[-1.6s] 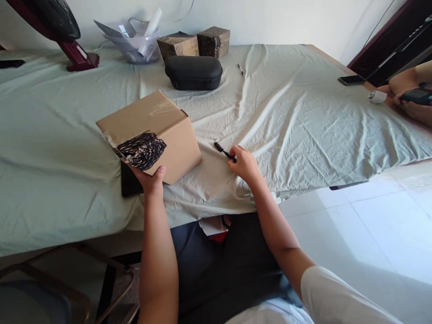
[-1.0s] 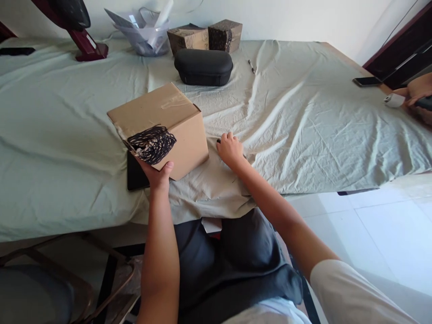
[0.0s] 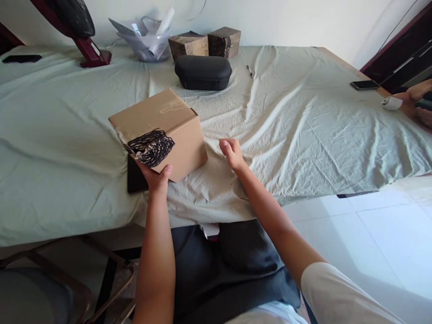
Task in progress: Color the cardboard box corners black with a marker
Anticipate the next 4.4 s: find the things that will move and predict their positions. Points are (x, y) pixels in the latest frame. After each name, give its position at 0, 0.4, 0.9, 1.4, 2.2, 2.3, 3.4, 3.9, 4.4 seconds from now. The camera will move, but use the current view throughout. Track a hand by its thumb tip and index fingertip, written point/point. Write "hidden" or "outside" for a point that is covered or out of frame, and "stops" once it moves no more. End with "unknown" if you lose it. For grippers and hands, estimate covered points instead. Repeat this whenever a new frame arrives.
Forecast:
cardboard box with blackened corner: (161, 136) (162, 136) (166, 141) (173, 135) (154, 131) (154, 130) (172, 130) (181, 132) (180, 130)
black marker: (231, 147) (230, 153) (231, 146) (231, 146) (231, 146) (228, 150) (242, 145) stops
black marker cap: (222, 145) (215, 153) (215, 157) (215, 157) (215, 157) (216, 157) hidden hidden hidden
left hand: (172, 168)/(138, 143) (172, 168)/(138, 144) (159, 168)/(155, 146) unknown
right hand: (222, 139)/(228, 152) (210, 153)/(215, 149) (203, 165)/(198, 134) (206, 155)/(198, 134) (216, 147)/(208, 140) (217, 151)/(208, 146) (214, 154)/(196, 141) unknown

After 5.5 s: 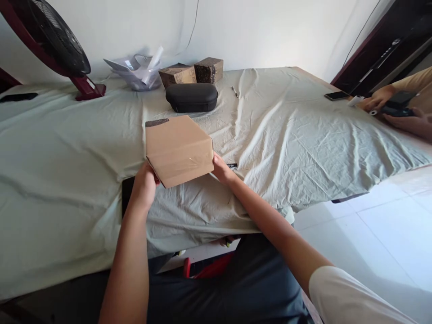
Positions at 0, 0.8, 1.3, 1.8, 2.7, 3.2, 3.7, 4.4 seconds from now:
cardboard box with blackened corner: (179, 150) (181, 147) (181, 153) (176, 152) (170, 144) (173, 153) (193, 153) (175, 154)
right hand: (211, 156)/(194, 148) (216, 157)/(198, 143) (223, 159)/(203, 146) (220, 163)/(203, 146) (215, 166)/(205, 141) (210, 169)/(195, 150) (210, 174)/(199, 156) (212, 171)/(202, 145)

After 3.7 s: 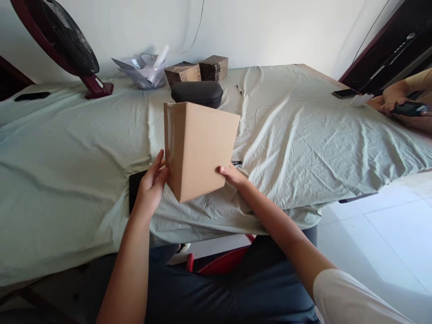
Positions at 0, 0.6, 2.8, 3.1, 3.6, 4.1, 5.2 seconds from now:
cardboard box with blackened corner: (198, 149) (182, 150) (176, 161) (187, 149) (176, 162) (179, 162) (165, 170)
left hand: (170, 169)/(167, 153) (146, 165)/(165, 165) (140, 166)/(164, 167) (173, 184)/(166, 163) (160, 186)/(155, 164) (164, 186)/(153, 169) (157, 206)/(112, 145)
right hand: (215, 170)/(205, 153) (218, 167)/(207, 142) (221, 165)/(199, 151) (214, 180)/(206, 140) unknown

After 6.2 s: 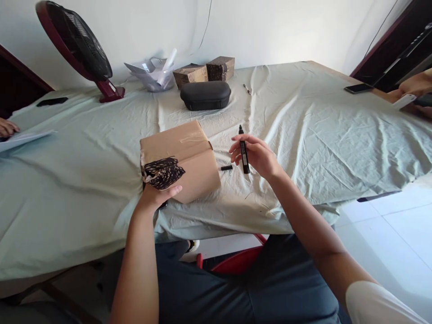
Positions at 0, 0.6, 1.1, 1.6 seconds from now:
black marker: (244, 151) (208, 138) (217, 139) (215, 139)
left hand: (184, 183)/(178, 169) (180, 168)/(166, 150) stops
right hand: (242, 145)/(234, 141) (183, 130)/(187, 132) (191, 133)/(189, 137) (190, 132)/(189, 137)

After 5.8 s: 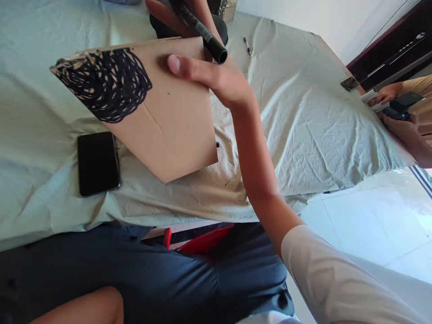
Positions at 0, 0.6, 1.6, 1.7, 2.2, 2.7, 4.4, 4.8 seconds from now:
cardboard box with blackened corner: (152, 101) (164, 105) (170, 118) (171, 118) (170, 119) (170, 118) hidden hidden
black marker: (200, 30) (202, 28) (217, 73) (214, 74) (211, 77) (212, 77) (233, 140) (230, 145)
right hand: (164, 63)/outside (167, 60)/(168, 4) (155, 47)/(165, 66) (159, 48)/(164, 65) (163, 56)/(163, 67) (165, 63)/(167, 77) (233, 144)/(225, 139) (215, 151)/(210, 144)

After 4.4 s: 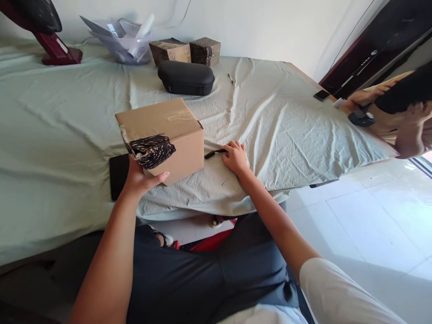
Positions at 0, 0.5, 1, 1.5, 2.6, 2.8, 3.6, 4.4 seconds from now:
cardboard box with blackened corner: hidden hidden (163, 138) hidden (169, 140) (172, 143) (164, 141) (164, 142)
black marker: (225, 150) (223, 155) (218, 153) (222, 151) (222, 153) (224, 152) (228, 147) (239, 152)
black marker cap: (209, 155) (209, 157) (209, 152) (212, 150) (215, 151) (216, 153) (224, 144) (227, 152)
right hand: (225, 154)/(219, 151) (211, 160)/(207, 155) (213, 154)/(210, 152) (217, 155)/(215, 153) (219, 156)/(216, 155) (221, 156)/(218, 155) (221, 147)/(221, 148) (220, 150)/(226, 141)

